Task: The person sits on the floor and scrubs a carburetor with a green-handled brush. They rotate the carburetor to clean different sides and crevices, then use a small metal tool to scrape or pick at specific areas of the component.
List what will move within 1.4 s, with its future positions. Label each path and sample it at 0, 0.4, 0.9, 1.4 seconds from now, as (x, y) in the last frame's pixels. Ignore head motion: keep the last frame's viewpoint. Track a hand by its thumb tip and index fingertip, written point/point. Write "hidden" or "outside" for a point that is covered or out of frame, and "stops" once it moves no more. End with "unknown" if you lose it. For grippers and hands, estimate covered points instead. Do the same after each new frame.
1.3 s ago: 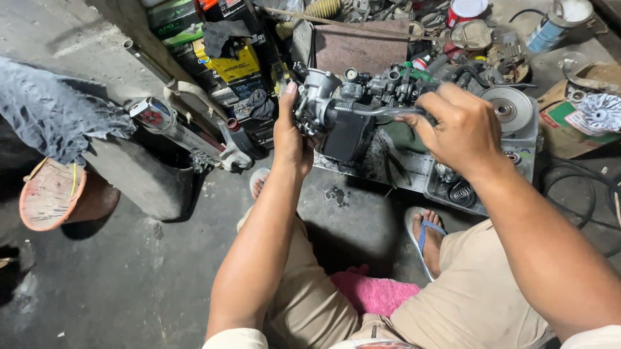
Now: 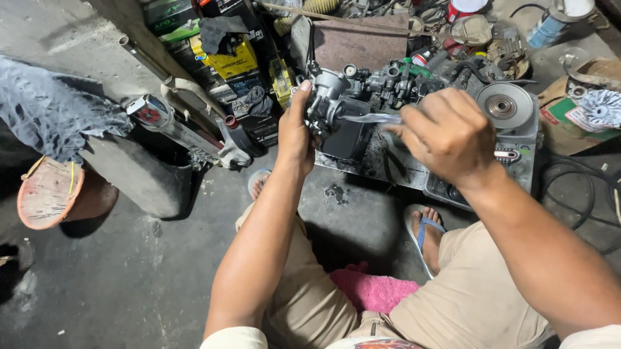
green-handled cleaning brush: (390, 119) (392, 115) (393, 113) (417, 68)
left hand: (309, 85)/(315, 97) (305, 89)/(312, 101) (307, 87)/(312, 98) (338, 103)/(305, 91)
right hand: (390, 121)/(407, 114) (390, 118)/(415, 115) (405, 116)/(423, 117) (424, 96)/(423, 83)

